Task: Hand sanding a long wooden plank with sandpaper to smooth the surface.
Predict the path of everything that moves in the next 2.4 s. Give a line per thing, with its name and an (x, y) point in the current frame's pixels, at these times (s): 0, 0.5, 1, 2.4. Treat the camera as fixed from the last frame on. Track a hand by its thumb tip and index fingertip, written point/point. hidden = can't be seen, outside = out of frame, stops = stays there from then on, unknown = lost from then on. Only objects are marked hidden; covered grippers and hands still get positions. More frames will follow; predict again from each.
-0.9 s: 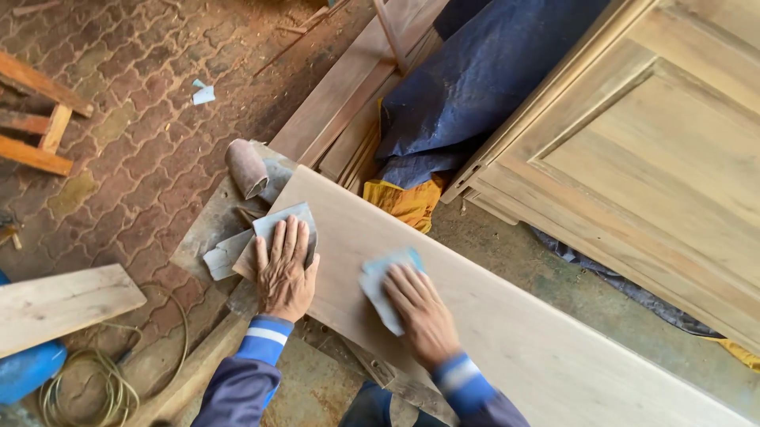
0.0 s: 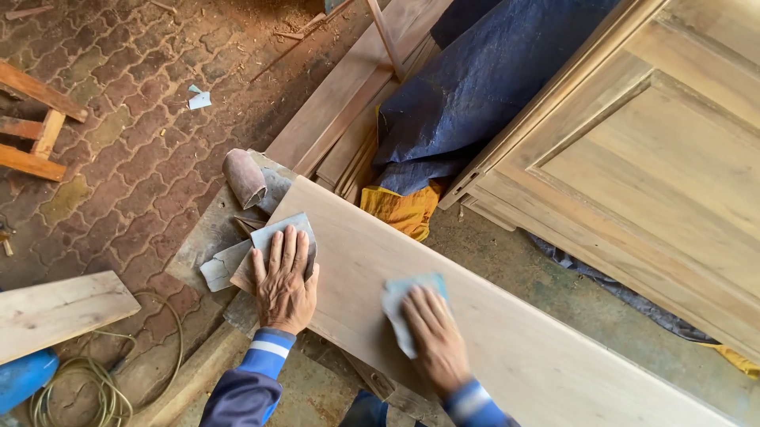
light blue sandpaper piece: (411, 308) (444, 325) (437, 327) (353, 279)
right hand: (415, 330)/(407, 297) (444, 348)/(440, 313) (439, 351)/(433, 315) (366, 306)/(349, 270)

